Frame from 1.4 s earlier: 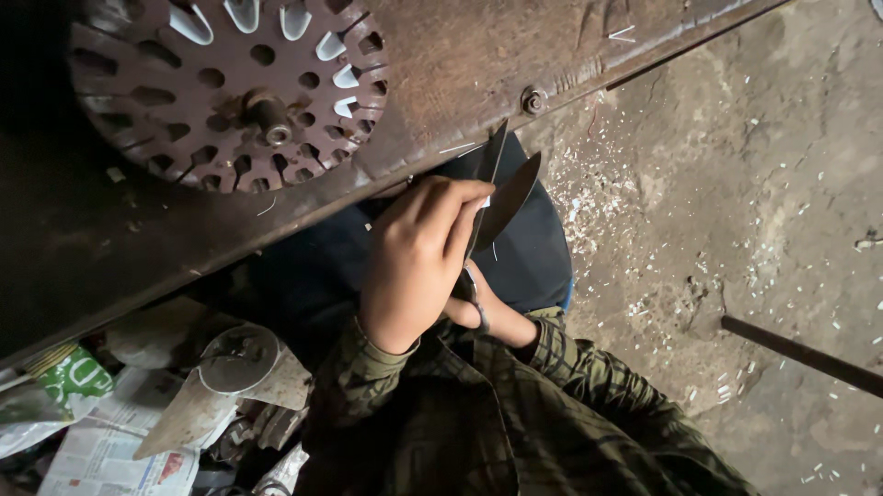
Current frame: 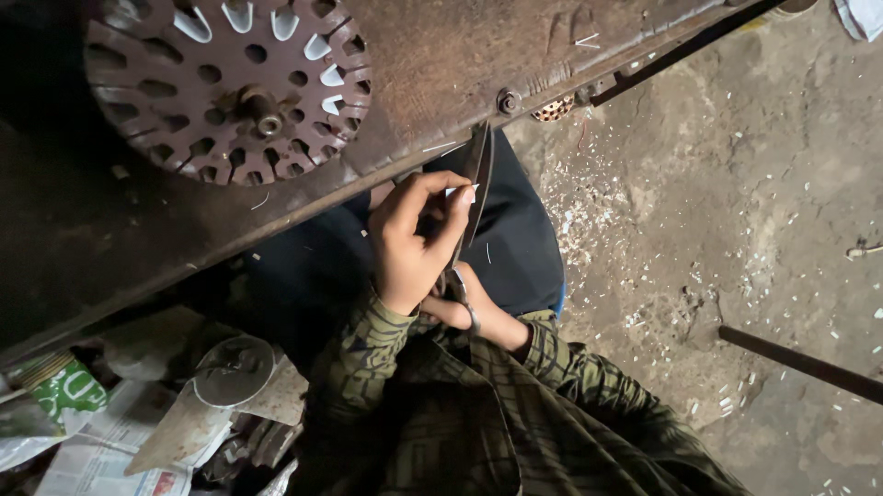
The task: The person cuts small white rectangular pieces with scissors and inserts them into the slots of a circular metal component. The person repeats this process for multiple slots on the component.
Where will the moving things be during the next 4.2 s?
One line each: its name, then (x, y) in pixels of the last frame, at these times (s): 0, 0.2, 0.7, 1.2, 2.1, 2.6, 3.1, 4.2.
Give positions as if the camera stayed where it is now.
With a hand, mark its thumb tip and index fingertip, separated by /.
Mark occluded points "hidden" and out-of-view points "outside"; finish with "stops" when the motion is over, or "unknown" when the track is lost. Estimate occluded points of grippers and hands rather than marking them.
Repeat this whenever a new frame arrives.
small white rectangular piece: (465, 193) (471, 190) (480, 200) (469, 189) (468, 190) (472, 190) (471, 198) (418, 123)
left hand: (465, 192)/(460, 180) (469, 189)/(463, 177) (482, 201)/(476, 190) (471, 188)/(463, 182) (471, 187)/(465, 178) (469, 185)/(467, 181) (469, 203)/(466, 192) (439, 139)/(392, 120)
right hand: (420, 304)/(416, 293) (418, 312)/(406, 279) (423, 289)/(418, 253) (418, 285)/(428, 275) (430, 270)/(426, 264) (425, 272)/(425, 265) (415, 290)/(415, 260) (422, 287)/(431, 268)

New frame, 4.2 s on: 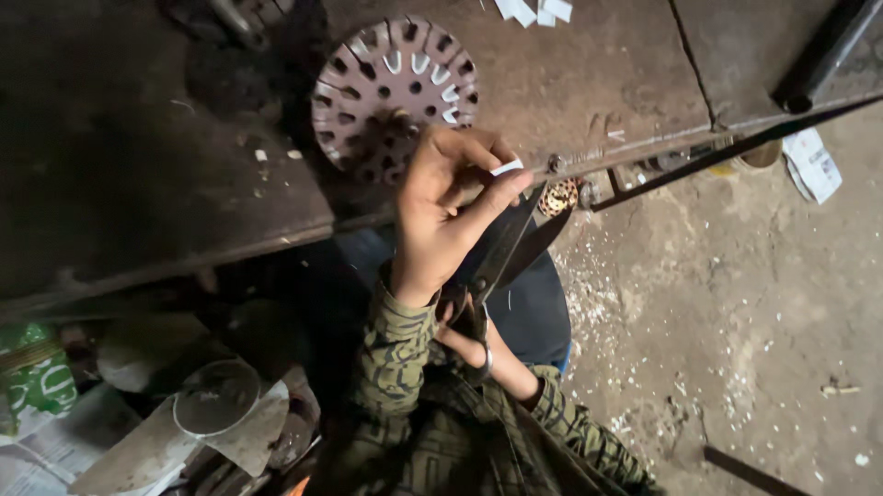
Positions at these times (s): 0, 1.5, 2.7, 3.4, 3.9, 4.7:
large metal scissors: (483, 282) (468, 306) (449, 327) stops
small white rectangular piece: (506, 167) (448, 204) (451, 268) (472, 288) (473, 271) (496, 228)
left hand: (519, 180)/(488, 162) (440, 202)/(443, 189) (445, 278)/(450, 258) (467, 303)/(469, 283) (472, 290)/(482, 264) (478, 314)/(491, 292)
right hand: (438, 332)/(448, 316) (427, 347)/(440, 342) (399, 362)/(427, 364) (424, 358)/(430, 344) (402, 363)/(422, 345) (416, 345)/(417, 314)

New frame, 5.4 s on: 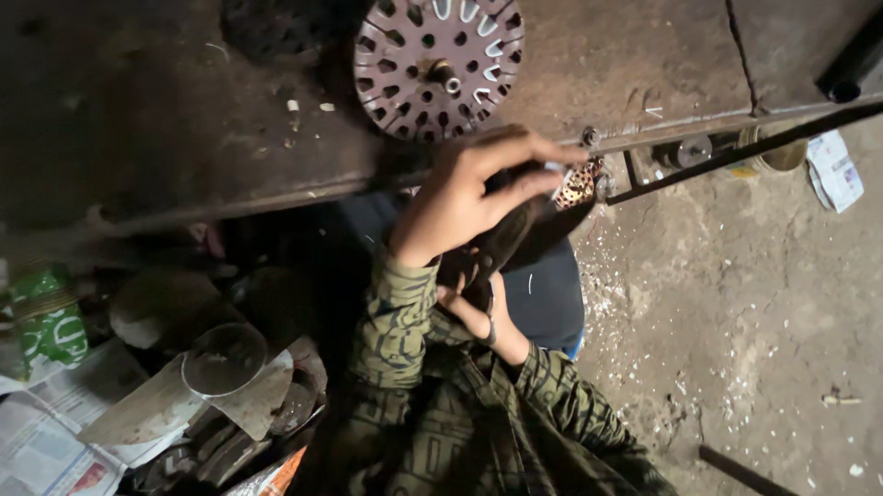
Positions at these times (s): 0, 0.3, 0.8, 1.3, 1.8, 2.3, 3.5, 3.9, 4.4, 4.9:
large metal scissors: (490, 256) (500, 251) (505, 247) (504, 247) (514, 246) (513, 246) (493, 246) (497, 250) (499, 249) (504, 243)
small white rectangular piece: (555, 168) (564, 161) (568, 170) (568, 181) (564, 180) (561, 180) hidden (556, 153) (558, 146) (560, 146)
left hand: (557, 184)/(573, 161) (556, 168)/(568, 144) (558, 176)/(564, 159) (568, 186)/(581, 154) (567, 192)/(572, 165) (564, 191)/(568, 166) (578, 179)/(578, 167) (556, 140)/(567, 120) (549, 136)/(561, 124) (554, 136)/(561, 125)
right hand: (439, 292)/(457, 282) (452, 276)/(470, 285) (462, 262)/(481, 282) (458, 273)/(473, 258) (468, 265)/(476, 273) (471, 262)/(485, 278) (442, 282)/(454, 257) (446, 287)/(449, 249) (445, 282)/(444, 250) (443, 274)/(443, 252)

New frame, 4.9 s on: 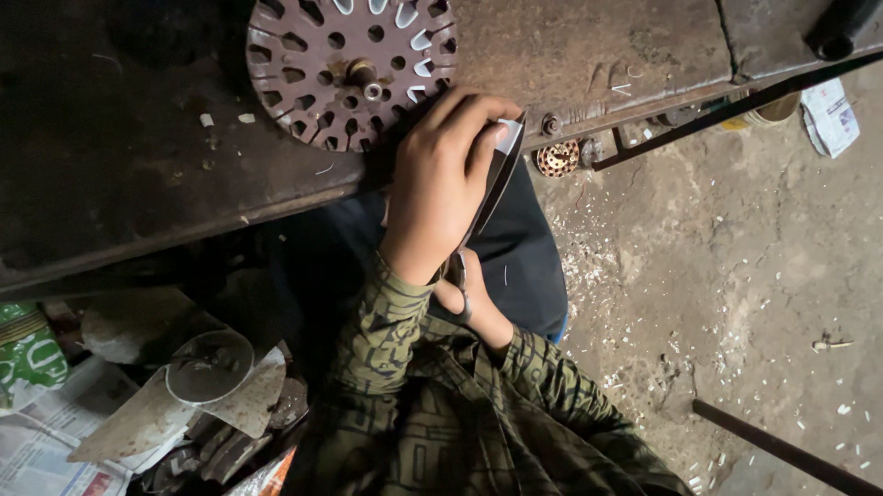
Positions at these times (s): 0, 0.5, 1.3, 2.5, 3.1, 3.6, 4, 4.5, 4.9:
left hand: (500, 123)/(507, 110) (497, 125)/(504, 115) (498, 126)/(502, 116) (491, 127)/(499, 116) (485, 127)/(496, 117) (480, 129)/(493, 120) (475, 130)/(488, 122) stops
right hand: (412, 269)/(412, 245) (412, 277)/(416, 241) (414, 278)/(419, 242) (419, 272)/(422, 245) (411, 281)/(409, 249) (408, 290)/(412, 238) (422, 295)/(413, 234) (414, 288)/(417, 250) (415, 290)/(413, 253)

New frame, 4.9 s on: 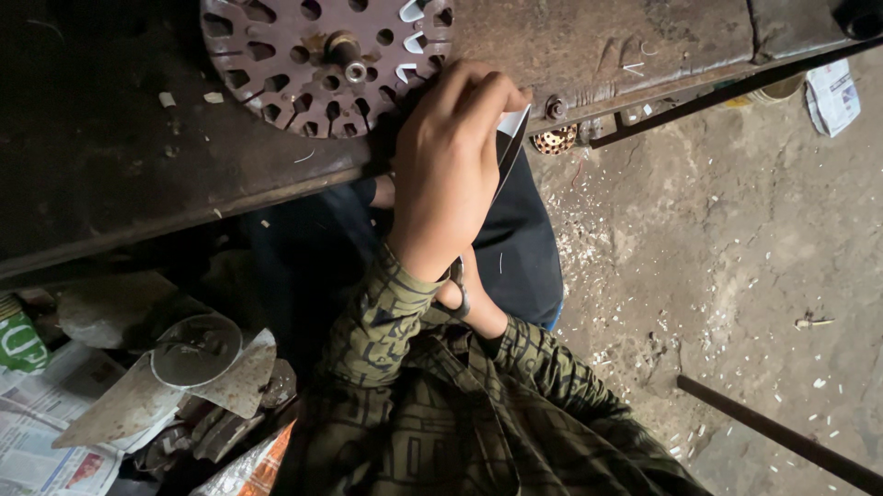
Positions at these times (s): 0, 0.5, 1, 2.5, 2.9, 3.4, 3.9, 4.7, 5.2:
large metal scissors: (483, 220) (487, 212) (477, 221) (444, 307) stops
round slotted metal stator with shaft: (328, 37) (328, 37) (328, 37) (328, 37) (328, 37) (328, 37) (328, 37) (414, 55) (442, 70)
small white rectangular piece: (512, 121) (506, 122) (516, 128) (609, 271) (627, 294) (569, 244) (512, 196) hidden hidden
left hand: (493, 109)/(508, 106) (496, 115)/(503, 112) (495, 150)/(494, 132) (575, 267)/(581, 246) (577, 290)/(578, 280) (598, 250)/(585, 247) (507, 179)/(483, 175) (377, 81)/outside (402, 97)/(404, 29)
right hand: (417, 275)/(415, 237) (416, 270)/(415, 255) (422, 258)/(427, 258) (627, 291)/(653, 279) (664, 318)/(678, 308) (676, 273)/(680, 265) (514, 219)/(531, 188) (430, 38)/outside (469, 87)/(492, 65)

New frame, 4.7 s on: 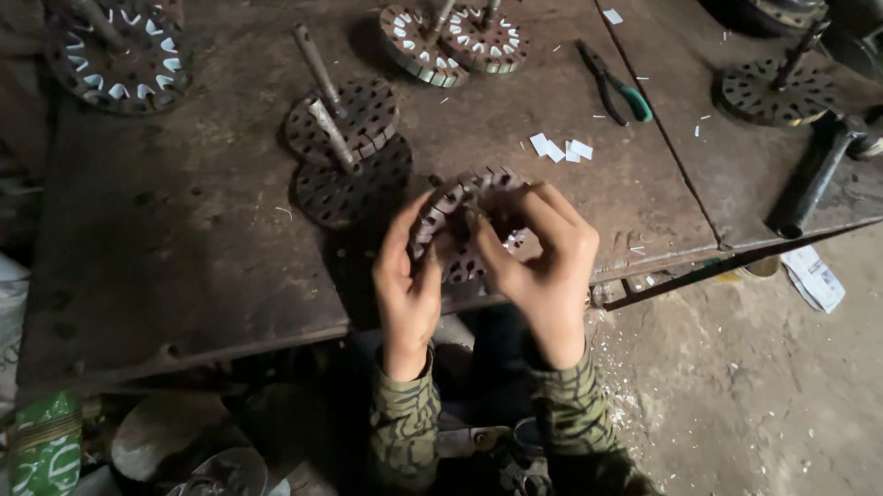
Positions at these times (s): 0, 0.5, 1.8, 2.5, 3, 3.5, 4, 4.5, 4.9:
round slotted metal stator with shaft: (469, 225) (484, 232) (486, 235) (482, 295) (479, 303) (467, 258) (444, 208) (455, 203) (455, 203)
left hand: (442, 238)/(428, 196) (458, 247)/(463, 212) (487, 250)/(460, 221) (470, 326)/(479, 287) (474, 335)/(478, 293) (467, 268)/(440, 235) (429, 215)/(395, 174) (390, 266)/(371, 262) (617, 238)/(603, 181)
right hand: (483, 217)/(493, 200) (504, 239)/(516, 228) (501, 246)/(537, 215) (517, 312)/(507, 275) (516, 316)/(505, 279) (486, 271)/(502, 212) (468, 245)/(486, 164) (539, 435)/(506, 389) (538, 488)/(518, 409)

